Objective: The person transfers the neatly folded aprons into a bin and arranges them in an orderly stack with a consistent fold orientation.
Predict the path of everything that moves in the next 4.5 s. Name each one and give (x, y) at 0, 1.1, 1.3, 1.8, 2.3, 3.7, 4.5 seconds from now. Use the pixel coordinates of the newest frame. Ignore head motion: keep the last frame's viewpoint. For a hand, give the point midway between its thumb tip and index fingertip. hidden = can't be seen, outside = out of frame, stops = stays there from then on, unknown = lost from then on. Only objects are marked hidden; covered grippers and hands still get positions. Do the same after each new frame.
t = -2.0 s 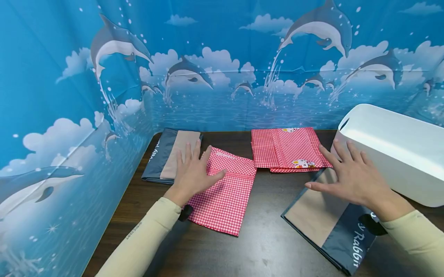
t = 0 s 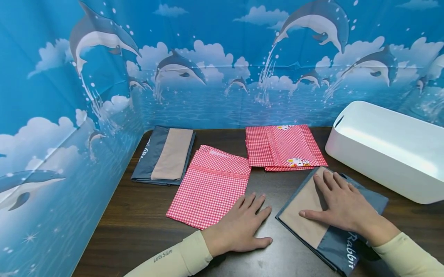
gray and beige folded apron: (330, 221) (317, 227) (317, 227) (318, 226) (319, 226) (316, 228) (314, 228)
left hand: (267, 223) (273, 229) (274, 229) (274, 230) (274, 234) (276, 223) (285, 220)
right hand: (302, 193) (283, 205) (284, 204) (299, 207) (308, 208) (322, 217) (326, 219)

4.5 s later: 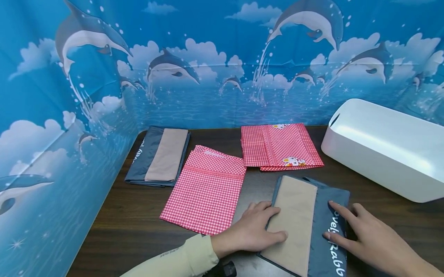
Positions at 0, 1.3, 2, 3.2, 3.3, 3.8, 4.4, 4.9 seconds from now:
left hand: (279, 221) (274, 208) (278, 211) (279, 205) (279, 206) (281, 211) (278, 215) (278, 216)

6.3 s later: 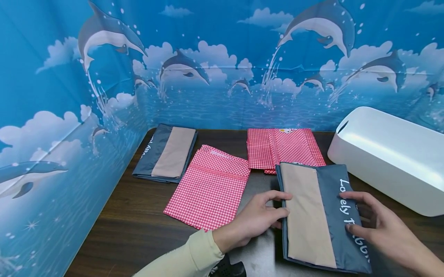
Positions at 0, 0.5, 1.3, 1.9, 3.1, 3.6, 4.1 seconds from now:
gray and beige folded apron: (323, 215) (327, 205) (324, 195) (324, 195) (325, 183) (335, 174) (358, 164)
left hand: (286, 204) (288, 197) (287, 187) (286, 184) (287, 172) (297, 162) (319, 152)
right hand: (336, 206) (342, 198) (345, 185) (341, 192) (342, 180) (352, 172) (374, 161)

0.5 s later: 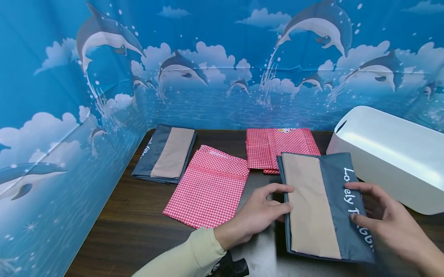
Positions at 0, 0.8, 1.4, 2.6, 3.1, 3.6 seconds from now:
gray and beige folded apron: (325, 205) (323, 194) (323, 194) (324, 183) (333, 174) (356, 164)
left hand: (287, 197) (286, 186) (285, 183) (286, 172) (296, 162) (318, 151)
right hand: (340, 197) (344, 185) (340, 192) (341, 179) (351, 171) (373, 160)

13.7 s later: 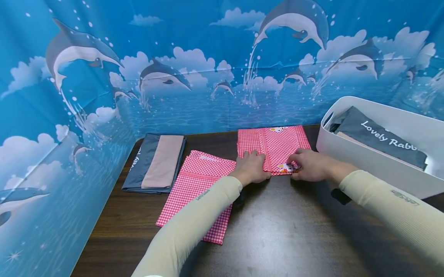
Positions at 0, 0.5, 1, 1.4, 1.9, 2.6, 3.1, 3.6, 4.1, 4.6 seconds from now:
red gingham apron with cartoon print: (273, 151) (276, 157) (281, 162) (284, 168) (281, 170) (282, 173) (283, 177) (283, 177) (285, 182) (287, 191)
left hand: (263, 166) (259, 169) (257, 170) (258, 169) (260, 169) (263, 170) (264, 171) (263, 173) (264, 179) (264, 190)
right hand: (283, 172) (281, 186) (274, 199) (275, 198) (288, 195) (290, 189) (289, 196) (288, 191) (290, 196) (293, 206)

